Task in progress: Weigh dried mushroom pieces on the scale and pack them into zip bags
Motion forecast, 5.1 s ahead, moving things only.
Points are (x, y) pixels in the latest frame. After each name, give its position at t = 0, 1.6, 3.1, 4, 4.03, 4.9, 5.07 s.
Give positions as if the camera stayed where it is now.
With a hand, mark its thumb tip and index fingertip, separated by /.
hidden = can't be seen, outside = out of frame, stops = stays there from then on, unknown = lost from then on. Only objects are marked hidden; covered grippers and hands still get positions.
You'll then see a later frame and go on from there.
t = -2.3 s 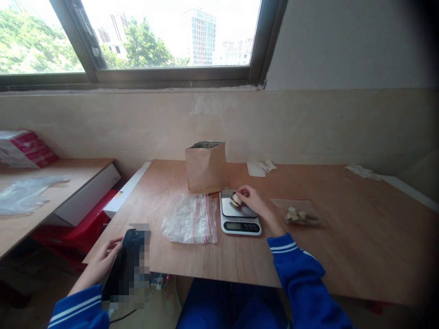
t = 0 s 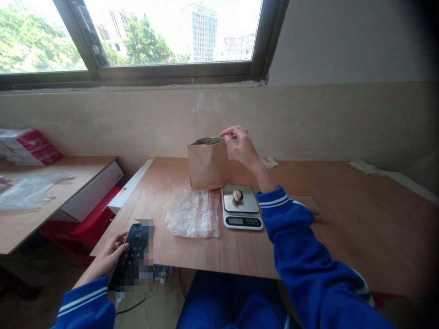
small black mushroom piece: hidden hidden (363, 250) (252, 174) (251, 177) (242, 188) (242, 188)
left hand: (130, 241)/(130, 233) (134, 239)/(129, 233) (132, 254)/(129, 235) (127, 237)/(128, 236) (127, 237)/(129, 236) (132, 240)/(129, 235) (139, 241)/(128, 234)
right hand: (227, 136)/(221, 138) (202, 154)/(204, 151) (366, 247)/(363, 248) (251, 172)/(250, 176) (251, 174)/(250, 178) (278, 208)/(272, 207) (289, 220)/(283, 219)

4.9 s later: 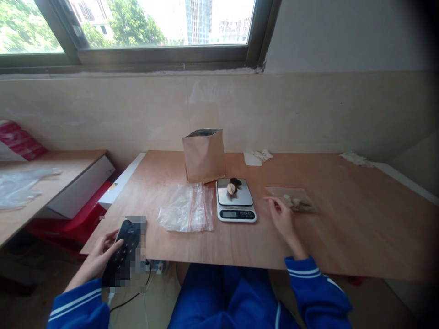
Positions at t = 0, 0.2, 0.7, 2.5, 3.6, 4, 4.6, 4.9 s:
smartphone: (124, 252) (125, 252) (123, 252) (122, 235) stops
brown paper pouch: (204, 156) (204, 156) (204, 156) (204, 156) (204, 167) (204, 168) (203, 159) (203, 154)
bunch of dark-edged mushroom slices: hidden hidden hidden hidden hidden hidden (213, 131) (240, 138)
left hand: (123, 238)/(120, 232) (130, 238)/(120, 231) (124, 247)/(120, 232) (135, 226)/(110, 221) (199, 179)/(191, 168) (196, 178)/(192, 170) (197, 174)/(187, 163) (192, 170)/(183, 165)
right hand: (271, 201)/(265, 200) (281, 213)/(276, 211) (286, 217)/(281, 214) (213, 126)/(209, 131) unknown

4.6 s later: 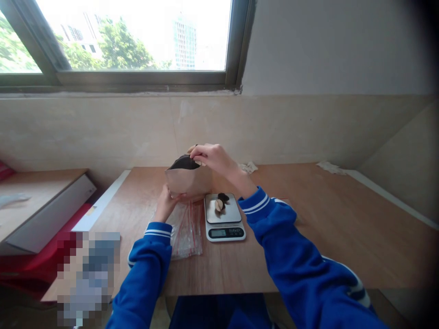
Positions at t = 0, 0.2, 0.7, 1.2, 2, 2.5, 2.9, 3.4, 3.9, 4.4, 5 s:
smartphone: (93, 273) (93, 273) (93, 273) (93, 273) (94, 289) (90, 327) (166, 292) (198, 294) outside outside outside
bunch of dark-edged mushroom slices: (195, 154) (222, 160) (236, 212) (229, 207) (231, 213) stops
left hand: (184, 193)/(174, 182) (179, 188)/(171, 183) (156, 203)/(147, 194) (35, 307)/(40, 316) (66, 304)/(80, 301) (73, 305)/(96, 292) (129, 283)/(162, 256) (158, 280)/(186, 251) (161, 319)/(192, 286) (160, 322)/(193, 287) (163, 317)/(193, 284)
right hand: (196, 156)/(191, 159) (224, 162)/(223, 160) (238, 210)/(235, 208) (232, 209)/(232, 200) (245, 210)/(240, 205) (197, 257)/(187, 257) (188, 287)/(175, 258) (213, 310)/(206, 257) (229, 274)/(211, 250) (226, 277)/(210, 253) (223, 287)/(213, 252)

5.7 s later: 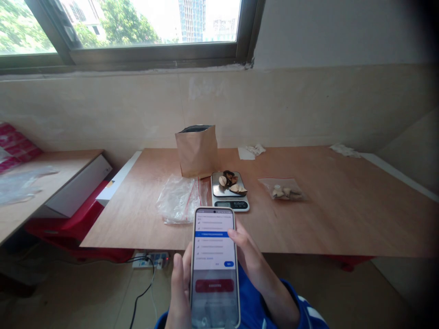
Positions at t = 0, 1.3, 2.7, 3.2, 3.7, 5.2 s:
smartphone: (215, 268) (204, 261) (153, 231) (129, 226) (143, 223) (116, 230)
long brown mushroom slice: hidden hidden hidden (193, 135) (217, 138) (231, 190)
left hand: (175, 250)/(198, 239) (167, 247)/(187, 235) (128, 225)/(148, 219) (99, 224)/(123, 217) (109, 221)/(132, 212) (111, 215)/(113, 221)
right hand: (228, 227)/(215, 211) (243, 205)/(226, 196) unknown

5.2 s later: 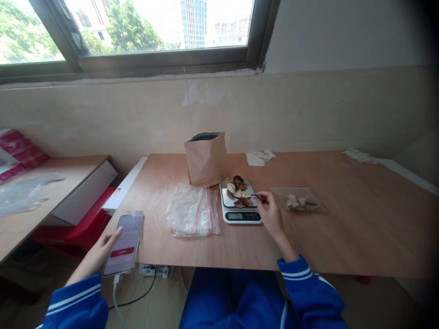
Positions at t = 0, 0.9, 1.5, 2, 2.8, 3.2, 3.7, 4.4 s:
long brown mushroom slice: (245, 201) (243, 201) (243, 199) (234, 196) (274, 219) (299, 215) stops
small dark brown mushroom slice: hidden hidden (247, 182) (265, 186) (277, 190) (266, 196) (270, 201) (236, 199)
left hand: (119, 227)/(121, 233) (169, 220)/(159, 209) (235, 203)/(240, 199) (226, 200)/(230, 196) (270, 221)/(269, 211) (252, 209)/(252, 200) (235, 191)/(229, 181) (218, 195)/(218, 186)
right hand: (257, 198)/(257, 195) (245, 201)/(244, 198) (241, 184)/(240, 181) (257, 183)/(252, 183) (267, 186)/(261, 188) (255, 197)/(253, 194) (260, 199)/(259, 197) (237, 202)/(234, 203)

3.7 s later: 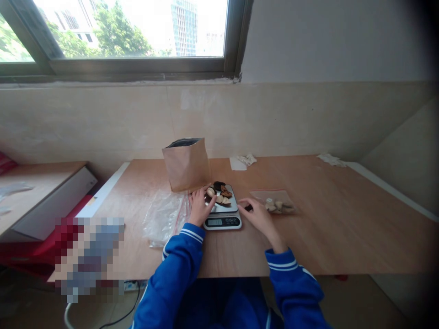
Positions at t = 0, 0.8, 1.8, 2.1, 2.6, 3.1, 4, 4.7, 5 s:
small black mushroom piece: (218, 186) (218, 186) (218, 186) (218, 186) (218, 186) (218, 186) (218, 186) (221, 176) (245, 185)
small dark brown mushroom slice: (248, 207) (215, 207) (215, 205) (215, 205) (215, 205) (219, 208) hidden hidden hidden
clear zip bag with red seal: (165, 218) (165, 218) (165, 218) (165, 218) (173, 212) (170, 216) stops
left hand: (215, 198)/(210, 188) (196, 203)/(196, 194) (176, 228)/(177, 222) (172, 216)/(170, 212) (179, 207)/(173, 201) (182, 210)/(177, 204) (178, 210)/(175, 203) stops
right hand: (239, 205)/(238, 203) (217, 210)/(214, 210) (257, 220)/(252, 213) (259, 214)/(258, 205) (233, 211)/(227, 205) (223, 214)/(219, 213) (231, 180)/(230, 180) (225, 171)/(224, 172) (249, 178)/(248, 180)

